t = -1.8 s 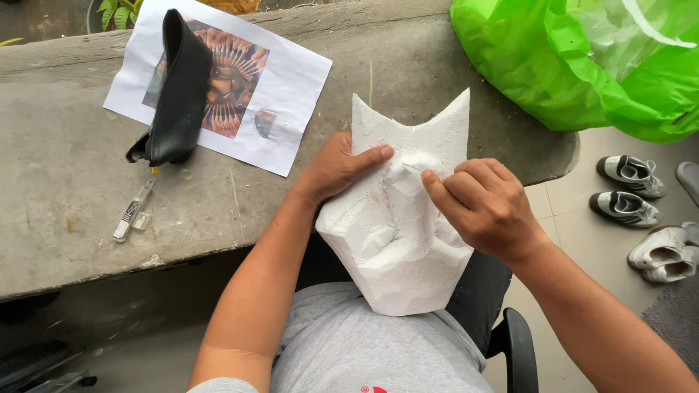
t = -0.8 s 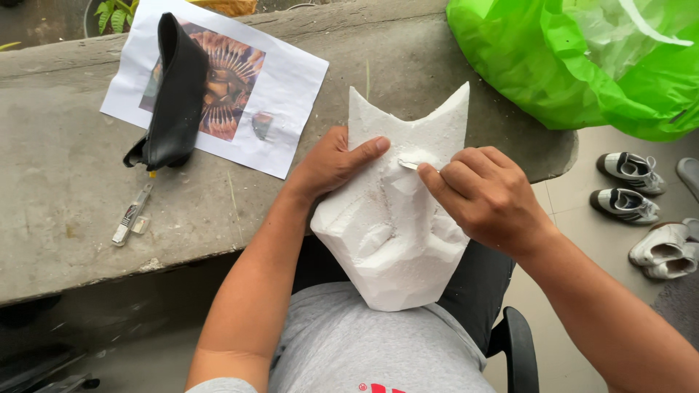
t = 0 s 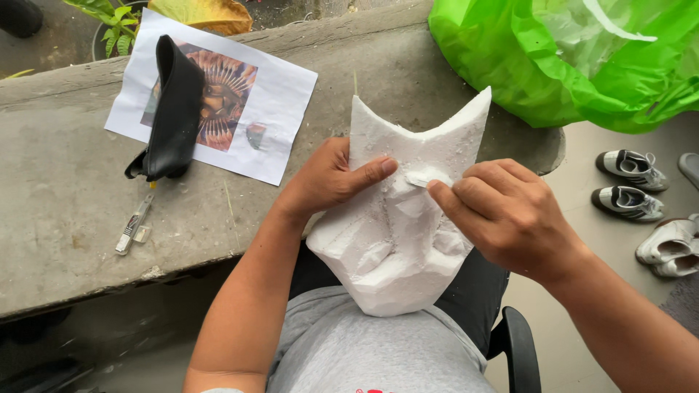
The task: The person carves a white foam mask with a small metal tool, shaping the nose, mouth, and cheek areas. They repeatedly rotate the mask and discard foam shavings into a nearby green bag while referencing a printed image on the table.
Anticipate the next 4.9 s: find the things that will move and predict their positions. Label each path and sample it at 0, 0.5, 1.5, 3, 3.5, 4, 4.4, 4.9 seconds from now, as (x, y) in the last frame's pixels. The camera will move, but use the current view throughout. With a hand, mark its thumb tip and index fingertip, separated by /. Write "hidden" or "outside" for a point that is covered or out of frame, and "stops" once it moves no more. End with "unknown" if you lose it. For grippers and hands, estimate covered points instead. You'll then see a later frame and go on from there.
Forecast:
small metal blade: (418, 182) (428, 185) (429, 188) (438, 185) stops
left hand: (392, 165)/(383, 177) (398, 170)/(384, 182) (405, 177)/(385, 187) (416, 175)/(383, 189) stops
right hand: (439, 190)/(434, 186) (445, 190)/(444, 188) (447, 189)/(449, 191) (454, 184)/(468, 202) (460, 182)/(473, 209) (460, 182)/(470, 206) stops

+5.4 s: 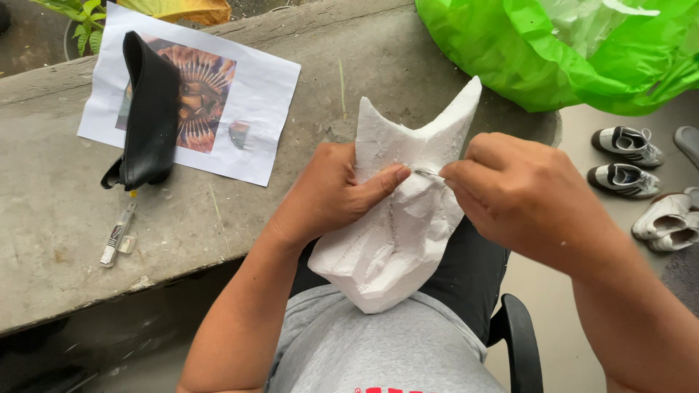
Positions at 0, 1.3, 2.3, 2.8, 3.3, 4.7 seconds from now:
white foam mask: (393, 205) (399, 171) (414, 170) (418, 168) (422, 165) (425, 168)
small metal blade: (429, 175) (425, 163) (455, 166) (451, 166) (456, 167) (454, 179)
left hand: (404, 173)/(367, 187) (368, 174)/(342, 203) (384, 177)/(353, 206) (390, 176)/(359, 202) (397, 170)/(364, 199) (404, 171)/(368, 199)
right hand: (457, 175)/(467, 188) (438, 176)/(434, 161) (472, 178)/(467, 171) (465, 180)/(464, 175) (470, 178)/(468, 172) (475, 187)/(466, 182)

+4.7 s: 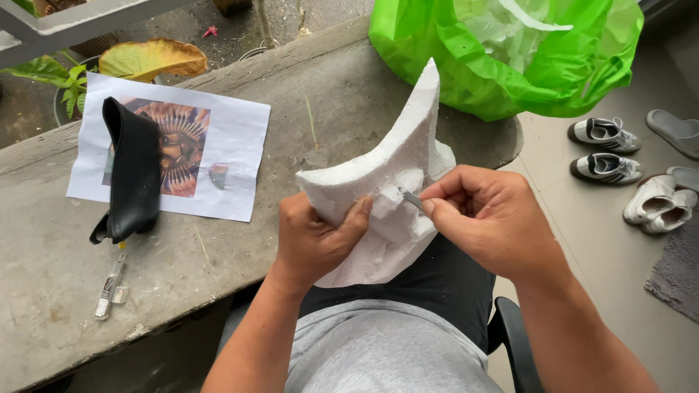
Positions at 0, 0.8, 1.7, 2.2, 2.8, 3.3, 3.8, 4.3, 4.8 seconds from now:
white foam mask: (384, 193) (382, 227) (377, 235) (377, 235) (380, 233) (378, 233) (364, 214) (368, 187) (375, 186)
small metal blade: (413, 200) (399, 182) (378, 194) (376, 192) (390, 192) (388, 185) (365, 155) (383, 158) (386, 157)
left hand: (365, 198)/(336, 228) (343, 179)/(348, 182) (349, 182)/(348, 196) (353, 186)/(353, 199) (360, 187)/(351, 207) (359, 187)/(349, 207) (326, 163)/(318, 161) (325, 192)/(290, 184) (329, 155)/(337, 139)
right hand: (433, 205)/(424, 201) (417, 190)/(410, 177) (399, 200)/(393, 195) (399, 196)/(392, 193) (418, 186)/(417, 198) (420, 178)/(422, 192) (375, 149)/(379, 151) (400, 155)/(391, 156) (402, 155)/(395, 156)

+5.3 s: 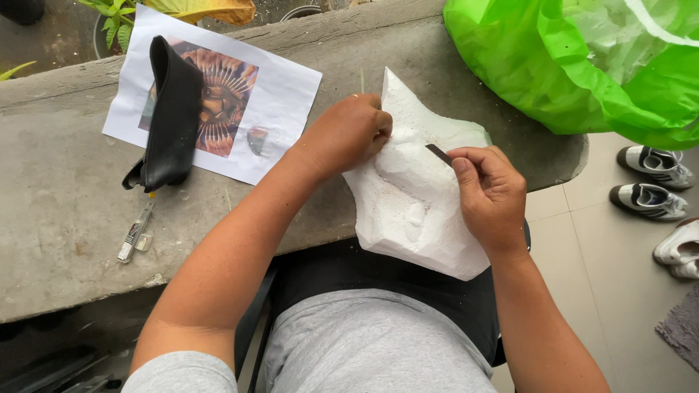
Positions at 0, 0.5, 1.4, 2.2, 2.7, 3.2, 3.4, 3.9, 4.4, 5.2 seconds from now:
white foam mask: (417, 182) (418, 182) (435, 192) (438, 195) (437, 193) (429, 187) (433, 185) (394, 151) (374, 128) (375, 122)
small metal blade: (440, 155) (439, 156) (485, 151) (486, 169) (514, 181) (503, 208) (520, 194) (487, 82) (490, 75) (467, 157)
left hand: (381, 137)/(382, 133) (380, 136)/(385, 131) (555, 16)/(561, 12) outside outside/(547, 7) (351, 159)/(345, 126) (352, 167)/(343, 136) (330, 191)/(290, 148) (347, 209)/(339, 177) (353, 198)/(338, 171)
right hand: (461, 156)/(450, 156) (459, 157)/(449, 156) (505, 160)/(495, 153) (506, 180)/(495, 172) (533, 191)/(524, 185) (523, 209)/(512, 216) (540, 200)/(527, 204) (512, 79)/(495, 90) (512, 79)/(501, 85) (476, 170)/(473, 159)

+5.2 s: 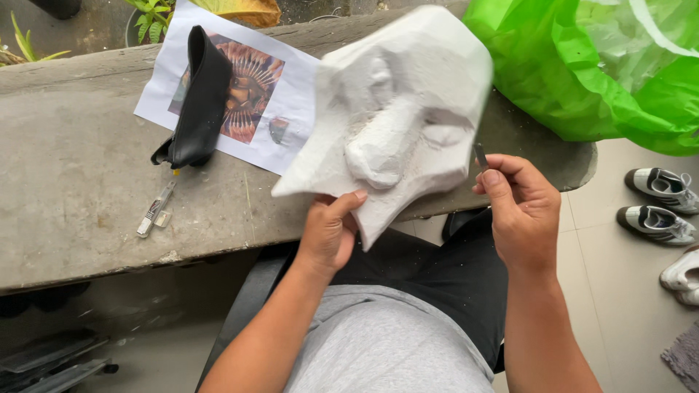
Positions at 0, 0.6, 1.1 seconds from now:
white foam mask: (393, 122) (406, 122) (406, 130)
small metal blade: (481, 158) (419, 190) (415, 189)
left hand: (367, 193)/(354, 168) (398, 196)/(382, 169) (395, 186)/(381, 162)
right hand: (488, 171)/(486, 161) (429, 196)/(427, 192) (422, 193)/(416, 190)

